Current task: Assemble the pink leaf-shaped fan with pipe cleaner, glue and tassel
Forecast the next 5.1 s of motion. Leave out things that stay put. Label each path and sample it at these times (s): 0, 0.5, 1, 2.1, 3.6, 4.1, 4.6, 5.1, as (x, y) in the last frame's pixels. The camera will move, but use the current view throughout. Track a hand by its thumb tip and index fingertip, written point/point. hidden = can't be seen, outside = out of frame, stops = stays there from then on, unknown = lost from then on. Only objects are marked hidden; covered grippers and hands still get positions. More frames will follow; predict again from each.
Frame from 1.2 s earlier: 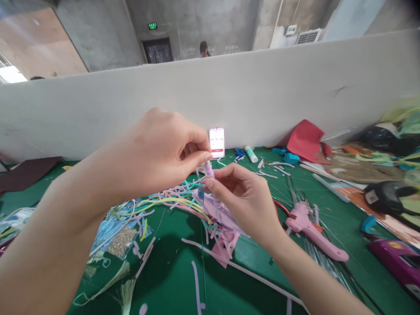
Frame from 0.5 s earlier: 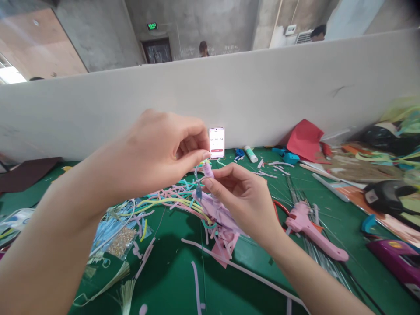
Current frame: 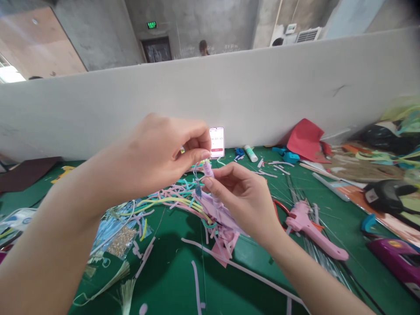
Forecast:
left hand: (206, 153)/(199, 159) (207, 154)/(201, 160) (209, 153)/(202, 159) (208, 147)/(207, 159) (210, 145)/(209, 155) (207, 144)/(207, 154) (209, 145)/(209, 155) (211, 145)/(210, 157)
right hand: (204, 182)/(208, 182) (206, 182)/(208, 182) (207, 181)/(208, 173) (212, 173)/(211, 162) (207, 176)/(211, 159) (210, 176)/(213, 154) (209, 176)/(211, 162) (209, 176)/(209, 165)

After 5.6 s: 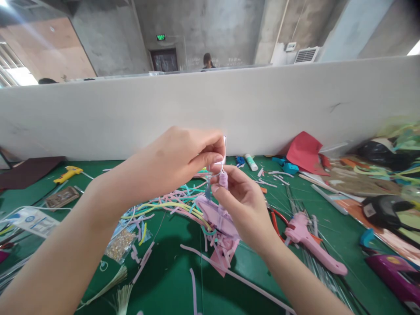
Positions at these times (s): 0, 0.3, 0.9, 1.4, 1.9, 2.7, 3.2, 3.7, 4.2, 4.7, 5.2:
blue-gray tassel: (209, 190) (209, 197) hidden hidden hidden (213, 179) (213, 177) (215, 185) (216, 185) (214, 189) (212, 189)
left hand: (216, 155)/(216, 165) (218, 156)/(217, 166) (220, 177)/(222, 158) (219, 175)/(218, 176) (228, 169)/(224, 173) (225, 161)/(220, 166) (228, 156)/(223, 160) (228, 152)/(224, 158) (227, 152)/(224, 156) (224, 160)/(221, 162) (219, 162)/(217, 162)
right hand: (210, 186)/(210, 174) (207, 190)/(208, 179) (209, 183)/(212, 184) (206, 189)/(210, 185) (208, 184)/(212, 187) (207, 186)/(210, 178) (212, 184)/(216, 176) (227, 178)/(220, 170) (230, 179)/(224, 170) (232, 169)/(223, 170) (228, 174)/(225, 172)

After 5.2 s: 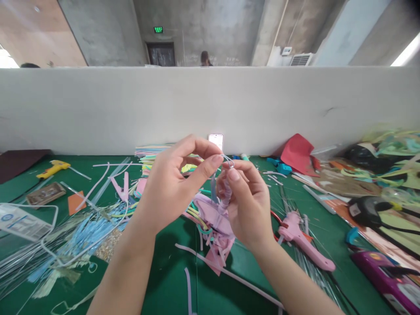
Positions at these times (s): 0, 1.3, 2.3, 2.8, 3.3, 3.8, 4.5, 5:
right hand: (231, 172)/(227, 170) (234, 171)/(226, 175) (234, 171)/(224, 174) (236, 171)/(230, 181) (260, 163)/(223, 164) (230, 176)/(232, 169) (228, 181)/(232, 185) (229, 181)/(232, 187)

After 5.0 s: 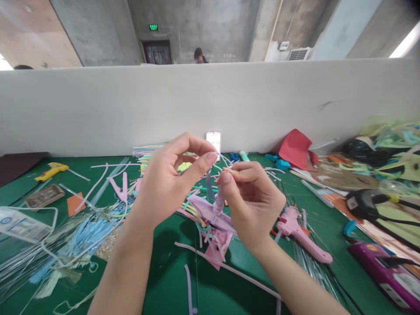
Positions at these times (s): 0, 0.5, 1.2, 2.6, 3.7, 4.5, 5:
blue-gray tassel: (209, 186) (208, 183) (207, 184) (204, 185) (204, 185) (204, 187) (201, 182)
left hand: (218, 156)/(215, 157) (217, 154)/(213, 156) (217, 154)/(213, 156) (219, 157)/(214, 158) (215, 159)/(219, 153) (216, 155)/(215, 150) (207, 150)/(207, 145)
right hand: (224, 177)/(227, 184) (213, 175)/(218, 167) (235, 157)/(232, 168) (218, 174)/(217, 176) (216, 182)/(223, 170) (210, 181)/(217, 173) (224, 169)/(217, 177)

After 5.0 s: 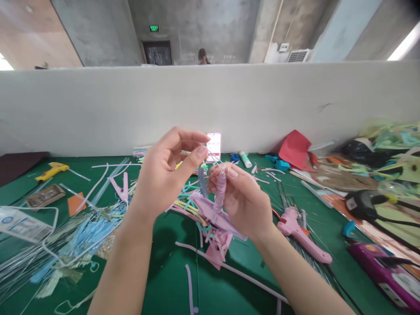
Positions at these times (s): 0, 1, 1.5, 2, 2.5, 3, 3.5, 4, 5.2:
pink leaf-shaped pipe cleaner fan: (217, 214) (217, 216) (207, 211) (216, 121) (133, 68) (159, 46) (169, 71) (208, 83) (202, 78)
blue-gray tassel: (203, 182) (204, 182) (180, 190) (186, 212) (195, 243) (197, 247) (203, 235) (211, 233) hidden
left hand: (209, 150)/(209, 145) (212, 151)/(211, 146) (176, 159)/(180, 153) (145, 168)/(184, 180) (182, 137)/(188, 145) (210, 127)/(217, 124) (205, 119)/(216, 118) (219, 126)/(223, 114) (217, 120)/(215, 112)
right hand: (226, 169)/(218, 177) (228, 169)/(225, 179) (200, 205)/(187, 200) (191, 190)/(183, 199) (224, 199)/(221, 177) (204, 217)/(205, 211) (213, 221)/(216, 211) (219, 215)/(220, 222) (281, 191)/(283, 202)

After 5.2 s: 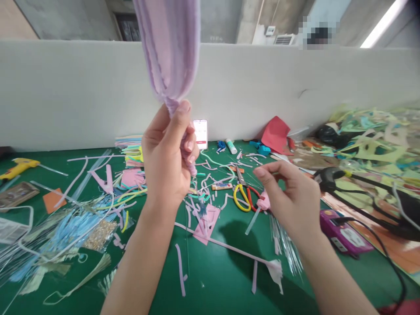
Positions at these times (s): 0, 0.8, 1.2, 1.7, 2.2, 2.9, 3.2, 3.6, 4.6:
pink leaf-shaped pipe cleaner fan: (170, 51) (176, 58) (175, 56) (173, 50) (167, 48) (190, 57) (186, 57) (181, 61) (181, 63)
scissors with red and yellow handles: (243, 186) (243, 186) (243, 186) (240, 183) (243, 185) (254, 193) (251, 191) (249, 192) (246, 194)
left hand: (191, 99)/(188, 90) (194, 109)/(192, 97) (192, 111)/(182, 93) (193, 112)/(187, 103) (171, 104)/(179, 92) (184, 110)/(189, 96) (180, 107)/(187, 97) (184, 111)/(191, 99) (184, 114)/(192, 100)
right hand: (256, 170)/(258, 179) (248, 187)/(247, 184) (248, 175)/(249, 180) (242, 189)/(246, 174) unknown

